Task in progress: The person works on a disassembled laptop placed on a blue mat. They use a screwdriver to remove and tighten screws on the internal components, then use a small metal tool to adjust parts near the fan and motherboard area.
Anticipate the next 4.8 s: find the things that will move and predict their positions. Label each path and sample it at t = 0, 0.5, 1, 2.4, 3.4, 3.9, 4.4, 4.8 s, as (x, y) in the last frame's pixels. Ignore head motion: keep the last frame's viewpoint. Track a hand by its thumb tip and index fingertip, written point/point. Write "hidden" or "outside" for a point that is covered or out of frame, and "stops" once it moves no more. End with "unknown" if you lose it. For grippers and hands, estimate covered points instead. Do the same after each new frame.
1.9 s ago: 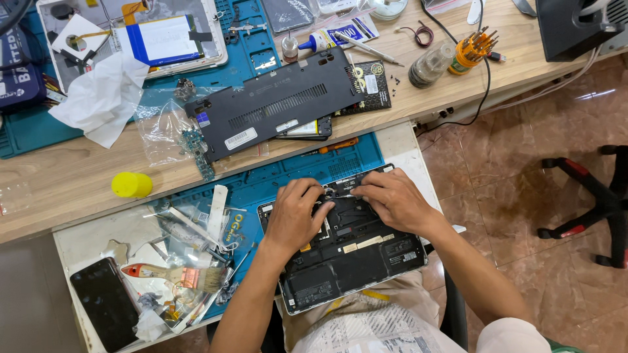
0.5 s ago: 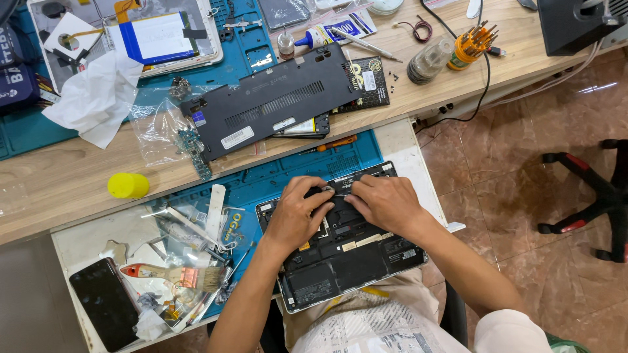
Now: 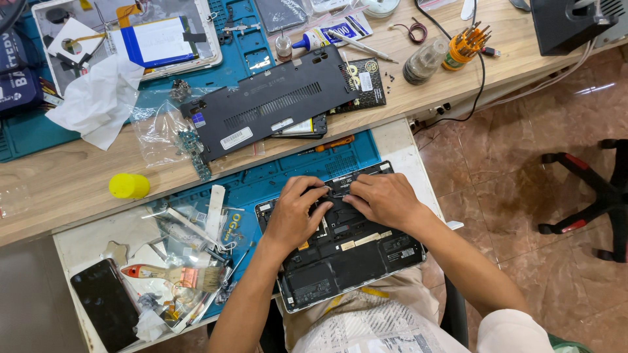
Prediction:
small metal tool with dark handle: (343, 197) (343, 197) (345, 195) (355, 199) (386, 216) stops
left hand: (329, 201)/(327, 191) (332, 191)/(321, 180) (328, 191)/(322, 183) (329, 199)/(338, 195) (346, 192)/(336, 194) (348, 194)/(338, 198) (339, 198)/(344, 192) (339, 201)/(336, 197)
right hand: (346, 195)/(358, 197) (348, 196)/(356, 198) (351, 196)/(357, 195) (360, 200)/(366, 200) (382, 215)/(383, 213) stops

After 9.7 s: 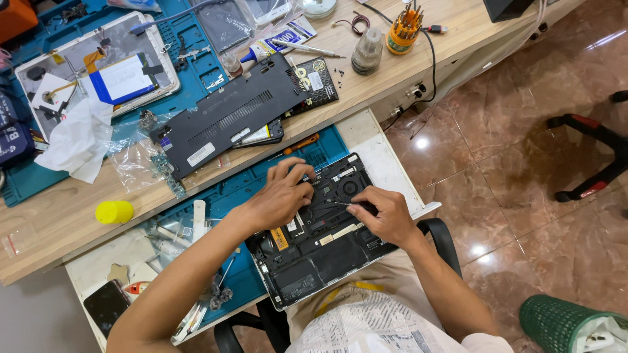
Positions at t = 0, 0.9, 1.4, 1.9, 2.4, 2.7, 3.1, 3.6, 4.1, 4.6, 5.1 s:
left hand: (311, 199)/(303, 201) (309, 204)/(310, 199) (312, 203)/(302, 203) (309, 201)/(304, 202) (311, 205)/(311, 197) (312, 203)/(305, 202) (306, 205)/(300, 204) (307, 203)/(306, 201) (311, 200)/(303, 205) (298, 191)/(295, 193) (296, 186)/(294, 181)

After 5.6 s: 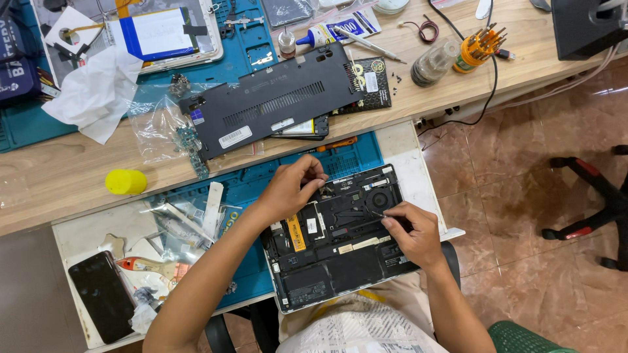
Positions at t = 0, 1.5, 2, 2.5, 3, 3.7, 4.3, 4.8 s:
small metal tool with dark handle: (389, 218) (412, 201) (400, 185) (389, 183) (372, 178) (369, 168) (357, 174) (312, 196)
left hand: (321, 183)/(321, 176) (304, 214)/(295, 190) (306, 209)/(296, 187) (308, 208)/(299, 190) (309, 207)/(299, 191) (305, 202)/(292, 186) (300, 213)/(280, 197) (299, 218)/(280, 201)
right hand: (385, 214)/(383, 215) (405, 200)/(402, 198) (390, 188)/(391, 178) (382, 180)/(376, 172) (381, 179)/(366, 171) (363, 170)/(365, 173) (346, 173)/(344, 171) (317, 194)/(304, 191)

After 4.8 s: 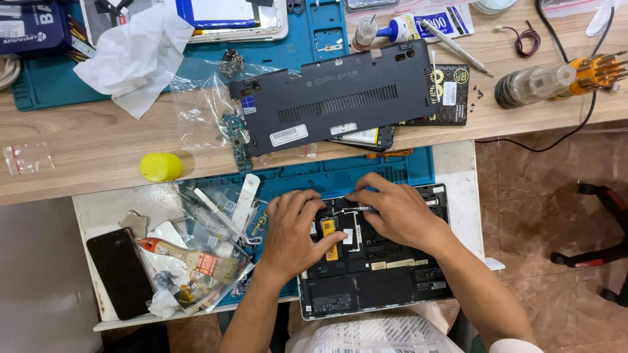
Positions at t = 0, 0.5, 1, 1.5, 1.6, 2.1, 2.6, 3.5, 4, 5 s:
small metal tool with dark handle: (360, 209) (349, 194) (350, 194) (392, 180) (396, 185) (384, 202) (386, 203) (380, 210) (373, 219) (375, 208)
left hand: (344, 233)/(324, 209) (350, 229)/(327, 206) (350, 228)/(327, 206) (355, 227)/(340, 199) (359, 226)/(341, 198) (369, 223)/(343, 198) (371, 226)/(342, 199) (318, 211)/(342, 198) stops
right hand: (366, 208)/(352, 201) (359, 200)/(347, 196) (362, 199)/(347, 198) (389, 187)/(381, 184) (393, 188)/(384, 186) (376, 212)/(357, 200) (380, 218)/(361, 197) (377, 215)/(362, 200) (375, 229)/(360, 216) (371, 211)/(360, 207)

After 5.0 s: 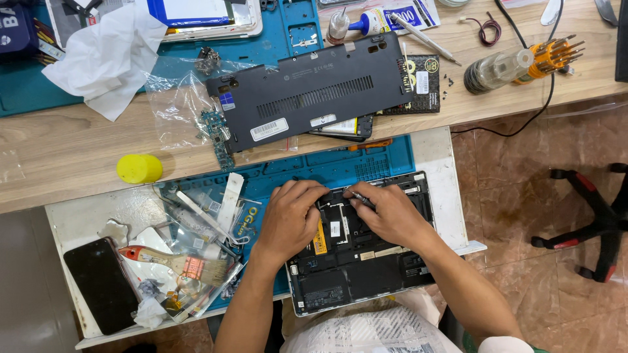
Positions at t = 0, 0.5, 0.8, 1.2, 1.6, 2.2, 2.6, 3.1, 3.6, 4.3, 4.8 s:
small metal tool with dark handle: (360, 198) (358, 199) (358, 195) (360, 198) (352, 203) (451, 218) (428, 236) (329, 222) (330, 238) (336, 256) (333, 259)
left hand: (306, 204)/(328, 191) (307, 204)/(328, 192) (306, 204)/(328, 193) (306, 205)/(328, 193) (295, 203)/(323, 186) (278, 250)/(277, 229) (328, 282)/(289, 244) (319, 277)/(289, 246) (316, 277)/(278, 256) (291, 280)/(272, 256) (308, 280)/(268, 253)
right hand: (356, 201)/(345, 198) (355, 199)/(345, 198) (353, 196)/(346, 198) (353, 202)/(348, 197) (352, 205)/(348, 202) (431, 214)/(429, 206) (408, 235)/(410, 216) (325, 222)/(316, 204) (319, 241)/(311, 217) (327, 274)/(314, 223) (325, 277)/(309, 230)

